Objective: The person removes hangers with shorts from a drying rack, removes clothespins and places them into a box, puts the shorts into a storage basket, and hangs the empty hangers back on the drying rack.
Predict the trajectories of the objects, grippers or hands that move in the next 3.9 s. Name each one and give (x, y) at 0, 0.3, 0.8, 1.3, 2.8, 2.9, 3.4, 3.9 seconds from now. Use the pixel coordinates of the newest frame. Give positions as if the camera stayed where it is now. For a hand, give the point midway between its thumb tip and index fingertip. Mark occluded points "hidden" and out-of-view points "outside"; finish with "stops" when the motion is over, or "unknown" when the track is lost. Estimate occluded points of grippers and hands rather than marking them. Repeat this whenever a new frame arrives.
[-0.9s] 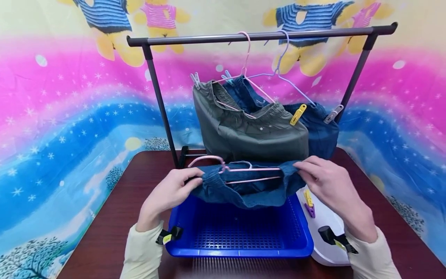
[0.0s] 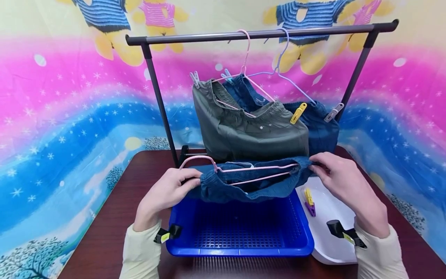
teal shorts with white drawstring: (249, 188) (247, 188) (244, 186) (244, 180) (247, 195) stops
pink wire hanger: (224, 176) (220, 174) (219, 172) (214, 166) (238, 177) (238, 178) (237, 176) (248, 177)
left hand: (204, 183) (200, 181) (199, 180) (196, 176) (215, 182) stops
right hand: (312, 168) (321, 167) (322, 172) (325, 172) (307, 177) (304, 181) (310, 180) (334, 171)

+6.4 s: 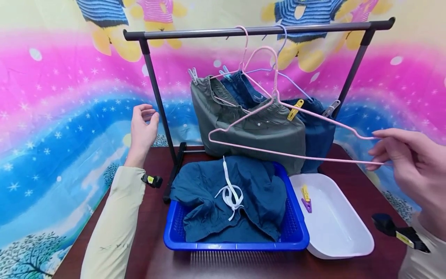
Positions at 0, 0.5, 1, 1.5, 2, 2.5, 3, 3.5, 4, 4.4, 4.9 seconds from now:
pink wire hanger: (276, 124) (259, 104) (239, 87) (224, 81) (212, 84) (197, 95) (191, 97) stops
left hand: (156, 109) (160, 105) (162, 107) (162, 108) (163, 109) (163, 109) (161, 119) (174, 135) (182, 153) (187, 162) (187, 168)
right hand: (381, 136) (355, 120) (318, 104) (290, 96) (268, 94) (235, 110) (243, 130) (262, 147) (269, 159) (269, 160) (269, 164)

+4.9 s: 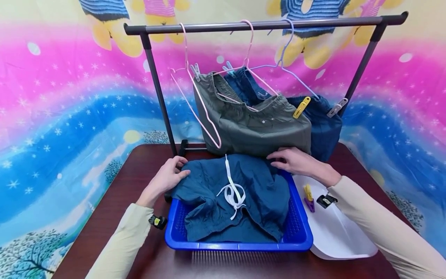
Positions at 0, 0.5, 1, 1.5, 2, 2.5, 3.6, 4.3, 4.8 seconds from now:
teal shorts with white drawstring: (232, 198) (232, 199) (232, 198) (234, 196) (234, 197) (235, 199) (240, 216) stops
left hand: (189, 167) (185, 172) (182, 169) (184, 168) (194, 181) (196, 192) (199, 237) (185, 213) (183, 180)
right hand: (273, 163) (273, 165) (281, 162) (294, 165) (296, 175) (296, 180) (288, 231) (292, 214) (301, 193)

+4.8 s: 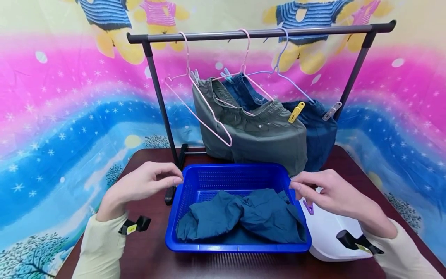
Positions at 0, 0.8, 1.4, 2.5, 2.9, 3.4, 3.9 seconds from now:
left hand: (182, 182) (174, 136) (165, 116) stops
right hand: (297, 193) (304, 150) (306, 121) (294, 125) (292, 126) (289, 128) (296, 120)

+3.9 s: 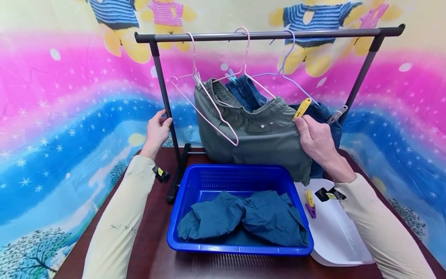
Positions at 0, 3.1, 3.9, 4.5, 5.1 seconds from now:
olive green shorts: (251, 132) (234, 157) (229, 164) (231, 175) (231, 179)
pink wire hanger: (244, 91) (221, 128) (218, 137) (229, 143) (229, 148)
yellow clothespin: (302, 109) (318, 145) (303, 140) (304, 147) (301, 151)
gray clothespin: (197, 80) (153, 122) (153, 142) (155, 151) (159, 155)
left hand: (170, 112) (165, 122) (167, 148) (167, 157) (173, 161)
right hand: (300, 122) (319, 159) (304, 150) (300, 153) (296, 158)

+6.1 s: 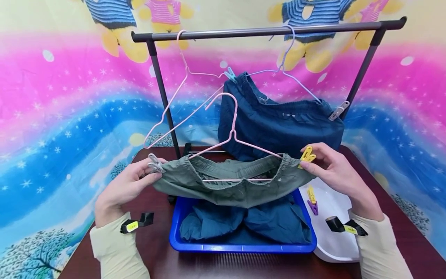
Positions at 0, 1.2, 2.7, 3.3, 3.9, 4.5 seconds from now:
yellow clothespin: (307, 157) (307, 162) (327, 175) (331, 183) (327, 185) (325, 195)
gray clothespin: (156, 164) (154, 157) (158, 149) stops
left hand: (165, 171) (158, 169) (161, 160) stops
right hand: (305, 160) (312, 166) (331, 177) (330, 184) (328, 188) (332, 189)

